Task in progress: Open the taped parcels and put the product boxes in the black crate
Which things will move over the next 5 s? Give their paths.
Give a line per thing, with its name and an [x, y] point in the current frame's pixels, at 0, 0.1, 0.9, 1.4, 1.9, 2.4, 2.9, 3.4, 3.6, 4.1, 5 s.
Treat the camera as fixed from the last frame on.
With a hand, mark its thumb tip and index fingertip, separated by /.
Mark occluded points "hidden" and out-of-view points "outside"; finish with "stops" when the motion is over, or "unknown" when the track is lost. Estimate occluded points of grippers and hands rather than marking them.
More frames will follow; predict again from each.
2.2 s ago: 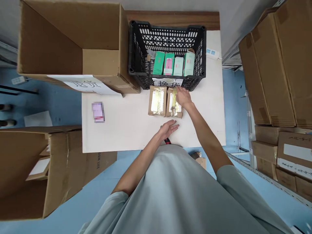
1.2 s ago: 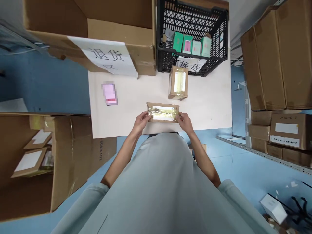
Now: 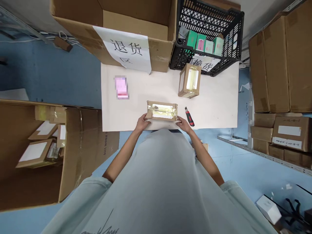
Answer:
long taped cardboard parcel: [162, 111] [162, 111] [168, 115] [168, 113] [167, 111] [176, 110] [172, 110] [160, 112] [157, 111] [168, 112] [167, 112]
left hand: [151, 122]/[151, 114] [152, 121]/[152, 114] [154, 123]/[155, 121] [155, 116]/[154, 115] [154, 116]/[153, 113] [170, 119]/[171, 114] [160, 116]/[160, 115] [144, 116]/[144, 117] [141, 117]/[141, 117] [154, 116]/[154, 117] [153, 117]/[151, 114]
right hand: [176, 123]/[175, 117] [175, 121]/[173, 117] [182, 120]/[179, 119] [182, 115]/[181, 115] [180, 113]/[180, 112] [189, 111]/[188, 112] [185, 111]/[184, 110] [171, 112]/[170, 114] [162, 114]/[163, 117] [181, 111]/[182, 115] [182, 113]/[182, 117]

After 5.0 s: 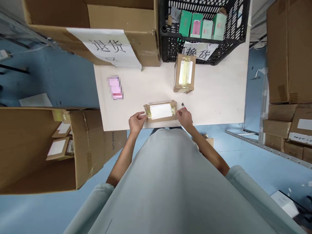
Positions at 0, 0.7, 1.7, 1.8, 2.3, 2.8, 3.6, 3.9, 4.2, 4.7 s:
red and black utility knife: [183, 106] [183, 106] [186, 110] [185, 111] [169, 109] [146, 115] [145, 114] [156, 112] [169, 111] [153, 112]
tall taped cardboard parcel: [185, 73] [184, 74] [199, 74] stops
left hand: [146, 117]/[145, 113] [175, 91]/[172, 85] [154, 103]/[153, 96] [145, 108]/[143, 102] [148, 116]/[149, 111] [150, 116]/[151, 111] [150, 116]/[151, 111] stops
right hand: [176, 111]/[177, 115] [188, 87]/[189, 85] [184, 116]/[186, 112] [184, 117]/[185, 113] [175, 111]/[176, 112] [154, 116]/[159, 115] [159, 112]/[159, 113] [169, 112]/[168, 113] [181, 113]/[178, 113] [161, 112]/[160, 112]

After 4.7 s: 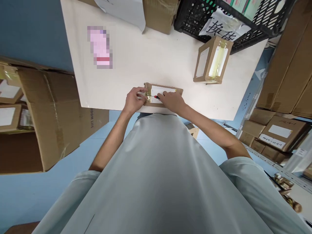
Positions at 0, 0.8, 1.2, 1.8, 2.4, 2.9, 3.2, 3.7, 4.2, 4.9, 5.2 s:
long taped cardboard parcel: [163, 96] [165, 97] [165, 98] [164, 98] [167, 99] [167, 100] [169, 100] [166, 98] [166, 99] [167, 99] [170, 101]
red and black utility knife: [158, 97] [181, 101] [184, 101] [186, 103] [191, 105] [197, 106] [197, 112] [189, 110] [186, 109] [185, 115] [184, 116]
left hand: [146, 98]/[147, 91] [147, 98]/[150, 91] [147, 98]/[150, 91] [149, 98]/[149, 92] [154, 96]/[152, 94] [154, 96]/[152, 94] [163, 97]/[160, 92] [178, 105]/[184, 100] [178, 106]/[185, 99] [179, 105]/[184, 99] [168, 96]/[172, 90]
right hand: [163, 98]/[161, 97] [191, 104]/[185, 104] [193, 107]/[187, 108] [191, 109]/[185, 107] [198, 110]/[192, 110] [195, 106]/[193, 106] [194, 113]/[191, 109] [186, 111]/[186, 104] [185, 112]/[188, 103] [185, 121]/[185, 114] [182, 119]/[183, 112]

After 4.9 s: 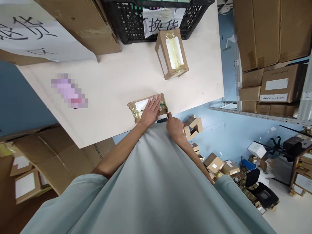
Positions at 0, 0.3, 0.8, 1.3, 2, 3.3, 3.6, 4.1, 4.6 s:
long taped cardboard parcel: [148, 108] [150, 108] [150, 108] [150, 108] [149, 108] [155, 99] [137, 102] [126, 102] [116, 113]
red and black utility knife: [168, 114] [167, 116] [140, 120] [138, 119] [134, 118] [179, 99] stops
left hand: [160, 108]/[163, 100] [144, 105]/[146, 98] [134, 104]/[134, 105] [133, 105]/[135, 105] [130, 105]/[135, 105] [155, 114]/[147, 87] [143, 116]/[135, 96] [146, 113]/[131, 93] [97, 124]/[94, 115]
right hand: [171, 120]/[170, 113] [167, 120]/[166, 113] [140, 123]/[140, 114] [136, 122]/[138, 114] [140, 127]/[137, 124] [166, 94]/[163, 95] [150, 100]/[150, 101] [156, 94]/[156, 98] [134, 106]/[137, 107]

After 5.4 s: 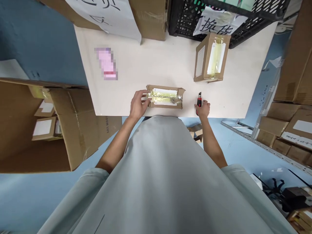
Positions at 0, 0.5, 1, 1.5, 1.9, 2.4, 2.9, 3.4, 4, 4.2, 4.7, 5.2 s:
long taped cardboard parcel: [165, 97] [165, 97] [166, 97] [166, 97] [165, 97] [166, 98] [167, 99] [166, 99] [170, 102] [172, 102] stops
red and black utility knife: [199, 102] [196, 102] [160, 99] [155, 98] [174, 100] [187, 100] [189, 103] [188, 108] [178, 109] [167, 108] [159, 109] [157, 109]
left hand: [151, 98]/[149, 92] [150, 99]/[150, 92] [151, 100]/[151, 92] [153, 99]/[152, 92] [150, 99]/[152, 91] [151, 100]/[152, 91] [153, 101]/[152, 92] [154, 101]/[152, 94] [156, 104]/[155, 97] [158, 106]/[156, 99] [157, 106]/[156, 97] [155, 103]/[157, 99]
right hand: [196, 105]/[202, 101] [194, 103]/[195, 98] [161, 100]/[161, 96] [163, 99]/[159, 97] [180, 103]/[179, 100] [190, 104]/[184, 100] [198, 108]/[189, 102] [189, 112]/[187, 107] [178, 113]/[175, 106] [168, 110]/[164, 105] [160, 112]/[161, 106] [159, 115]/[162, 107]

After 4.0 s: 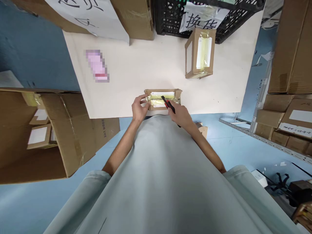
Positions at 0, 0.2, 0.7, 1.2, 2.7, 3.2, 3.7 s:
red and black utility knife: [169, 105] [160, 105] [154, 106] [151, 107] [152, 107] [151, 107] hidden
left hand: [149, 102]/[147, 95] [151, 104]/[148, 97] [149, 104]/[148, 95] [147, 101]/[149, 97] [148, 96]/[150, 94] stops
right hand: [170, 109]/[167, 102] [159, 107]/[156, 103] [152, 110]/[154, 104] [152, 113]/[154, 105] [152, 112]/[154, 104] [152, 111]/[152, 107] [154, 119]/[151, 117]

